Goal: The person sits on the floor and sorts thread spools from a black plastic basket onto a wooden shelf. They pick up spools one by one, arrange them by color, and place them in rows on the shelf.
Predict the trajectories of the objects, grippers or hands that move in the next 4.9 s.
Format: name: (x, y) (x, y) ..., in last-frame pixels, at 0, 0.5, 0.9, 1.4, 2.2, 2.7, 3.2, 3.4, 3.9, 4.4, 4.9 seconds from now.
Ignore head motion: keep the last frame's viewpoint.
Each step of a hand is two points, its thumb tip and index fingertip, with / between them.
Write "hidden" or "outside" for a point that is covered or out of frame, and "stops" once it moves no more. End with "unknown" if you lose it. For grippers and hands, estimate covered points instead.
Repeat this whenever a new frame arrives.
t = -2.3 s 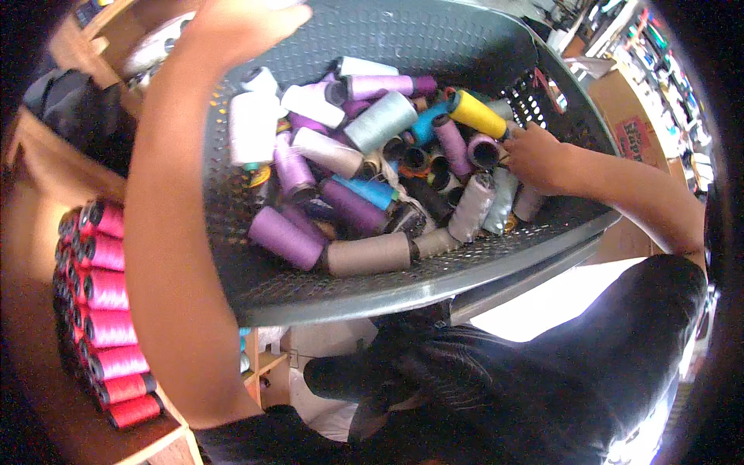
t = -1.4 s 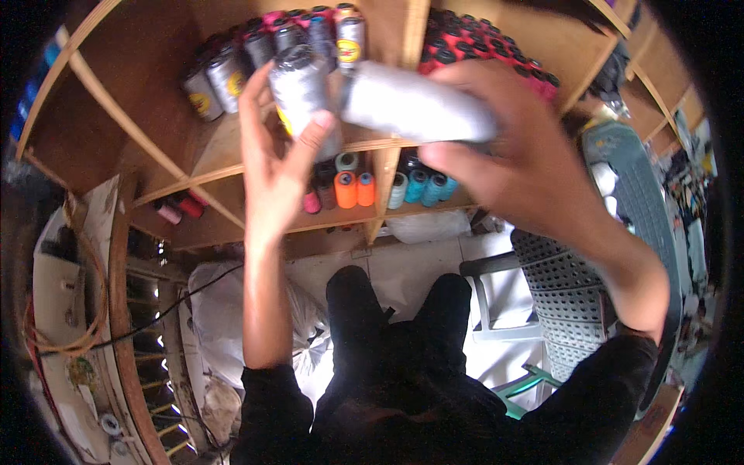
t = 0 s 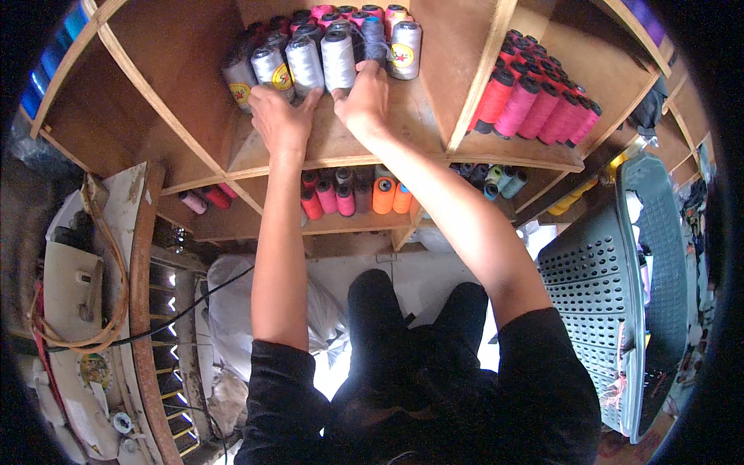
light gray spool with loose thread: (621, 261) (621, 261) (621, 261) (621, 261) (628, 259) (626, 248) (635, 241) (641, 241) (638, 239) (644, 251) (660, 249)
plastic-wrapped gray thread spool: hidden hidden hidden hidden (608, 330) (604, 335) (602, 329) (604, 336) (624, 312) (640, 287) (664, 270)
left hand: (319, 95)/(270, 92) (280, 84)/(248, 92) (579, 99)/(586, 87) (643, 228)/(654, 229) (613, 233)/(628, 235) (610, 219)/(625, 229) (616, 221)/(630, 223) (622, 227)/(635, 228) (621, 226)/(633, 220) (626, 242)/(634, 241) (659, 238)/(655, 230)
right hand: (337, 93)/(362, 67) (408, 250)/(409, 240) (683, 228)/(688, 221) (577, 375)/(577, 350) (622, 338)/(621, 325) (620, 342)/(616, 330) (615, 328)/(613, 329) (615, 342)/(616, 334) (621, 325)/(624, 301) (638, 290)/(636, 272) (666, 269)/(662, 252)

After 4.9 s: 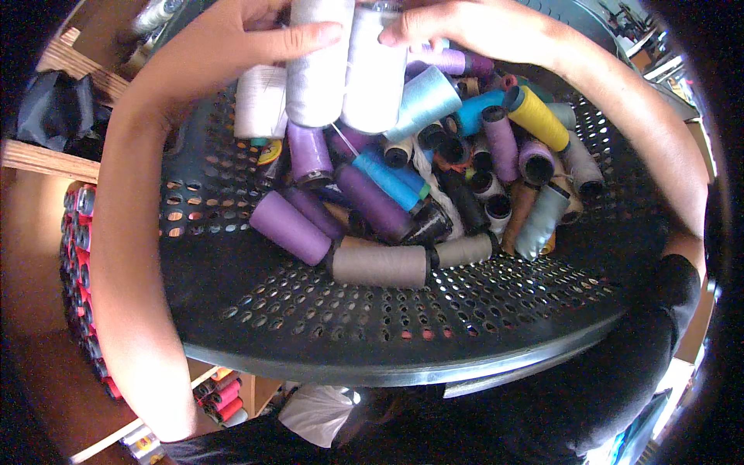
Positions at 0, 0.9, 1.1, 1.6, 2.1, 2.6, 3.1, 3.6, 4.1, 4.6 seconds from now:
light gray spool with loose thread: (317, 64) (290, 8) outside hidden outside (171, 452) (124, 396) (108, 372) hidden hidden
plastic-wrapped gray thread spool: (375, 70) (387, 2) outside hidden (164, 446) (118, 395) (117, 407) (117, 407) (117, 407) hidden
left hand: (307, 45)/(307, 32) outside unknown
right hand: (389, 42)/(353, 28) outside outside unknown

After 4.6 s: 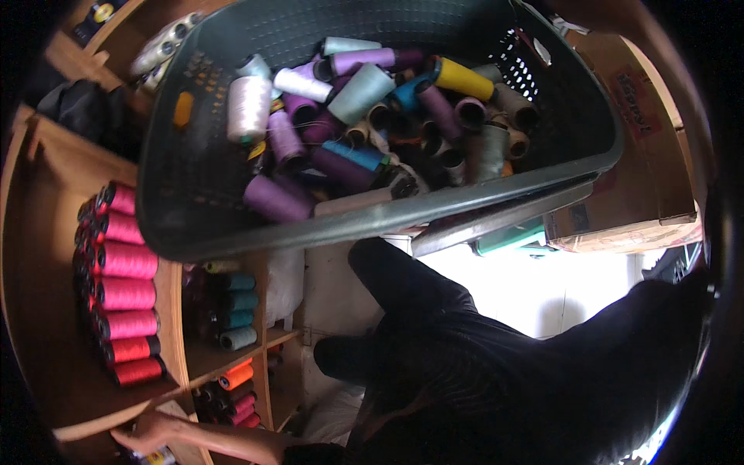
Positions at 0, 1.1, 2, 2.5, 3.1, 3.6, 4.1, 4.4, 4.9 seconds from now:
large pale teal thread spool: (362, 94) (362, 94) (362, 94) (362, 90) (393, 59) stops
left hand: (134, 370)/(115, 374) (234, 109)/(234, 93) (221, 121)/(224, 100) (227, 107)/(213, 92) (254, 126)/(237, 88) (247, 125)/(235, 94) (235, 148)/(241, 82) (239, 140)/(241, 74) (241, 124)/(247, 80)
right hand: outside (408, 138)/(406, 139) (401, 121)/(392, 122) (330, 117)/(315, 115) (386, 75)/(376, 66) (372, 94)/(362, 87) (406, 142)/(407, 137) (456, 150)/(452, 146) (406, 117)/(397, 111)

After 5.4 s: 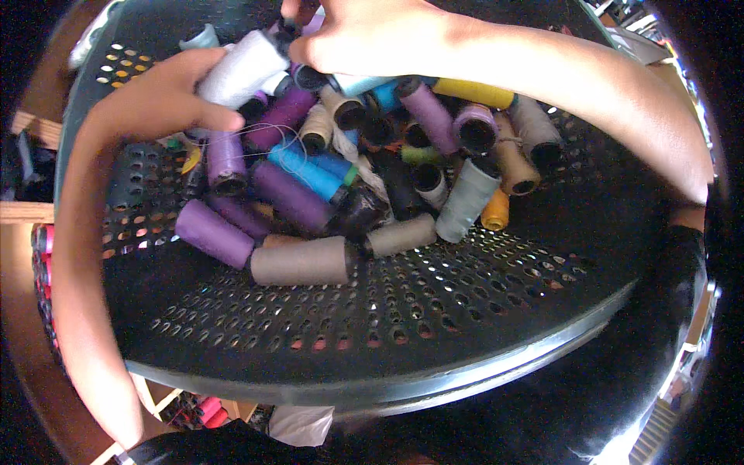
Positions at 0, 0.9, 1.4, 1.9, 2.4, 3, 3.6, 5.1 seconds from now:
gray thread spool: (244, 70) (167, 56) outside outside outside outside outside hidden
slim light gray thread spool: hidden (359, 146) (74, 76) outside (143, 453) outside outside outside
large white spool with green core: (185, 114) (179, 129) stops
left hand: (231, 130)/(243, 77) (167, 90)/(157, 52) outside outside outside outside outside (260, 105)/(263, 82)
right hand: (312, 46)/(305, 34) (408, 115)/(381, 104) unknown

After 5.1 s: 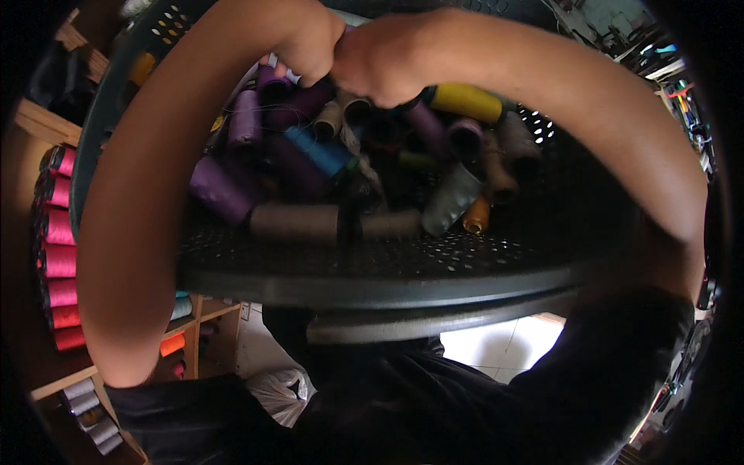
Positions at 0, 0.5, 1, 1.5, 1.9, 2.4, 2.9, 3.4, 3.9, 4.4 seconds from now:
thick taupe-gray thread spool: (295, 223) (295, 223) (290, 178) (286, 127) (275, 62) (127, 204) (68, 374) (91, 415) stops
slim greenish-gray thread spool: (389, 223) (389, 223) (378, 234) (398, 202) (417, 137) (365, 57) (114, 293) (81, 390) (84, 386) (85, 399)
left hand: (289, 81)/(295, 65) (287, 147)/(289, 142) (285, 198)/(295, 182) (258, 122)/(298, 92) (226, 59)/(256, 22) outside (68, 372)/(44, 355) (98, 403)/(99, 418) (103, 402)/(107, 427) (108, 403)/(109, 425)
right hand: (380, 91)/(370, 83) (426, 182)/(424, 177) (411, 239)/(395, 218) (412, 222)/(410, 188) (426, 169)/(410, 143) (412, 54)/(369, 37) unknown

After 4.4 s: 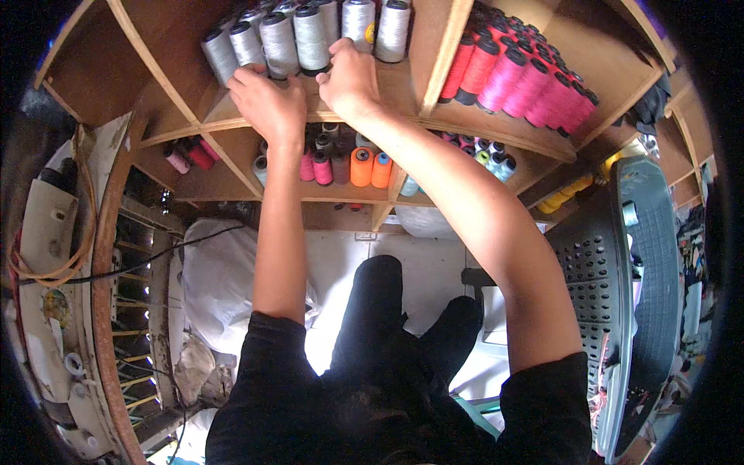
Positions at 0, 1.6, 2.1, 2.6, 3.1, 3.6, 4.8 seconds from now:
thick taupe-gray thread spool: (279, 45) (316, 53) (316, 53) (316, 53) (316, 53) (316, 53) hidden
slim greenish-gray thread spool: (310, 40) (344, 46) (344, 46) (344, 46) (344, 46) (344, 46) hidden
slim white thread spool: hidden hidden (618, 238) (643, 257) (641, 238) (637, 215) (647, 224)
left hand: (291, 75)/(259, 69) (643, 206)/(650, 197) (648, 198)/(651, 198) (620, 200)/(627, 194) (603, 223)/(620, 215) (628, 224)/(639, 206) (635, 235)/(650, 210)
right hand: (322, 74)/(336, 52) (636, 309)/(639, 311) (597, 259)/(613, 255) (655, 251)/(662, 261) (669, 243)/(678, 256) (628, 259)/(635, 255) (633, 301)/(634, 296)

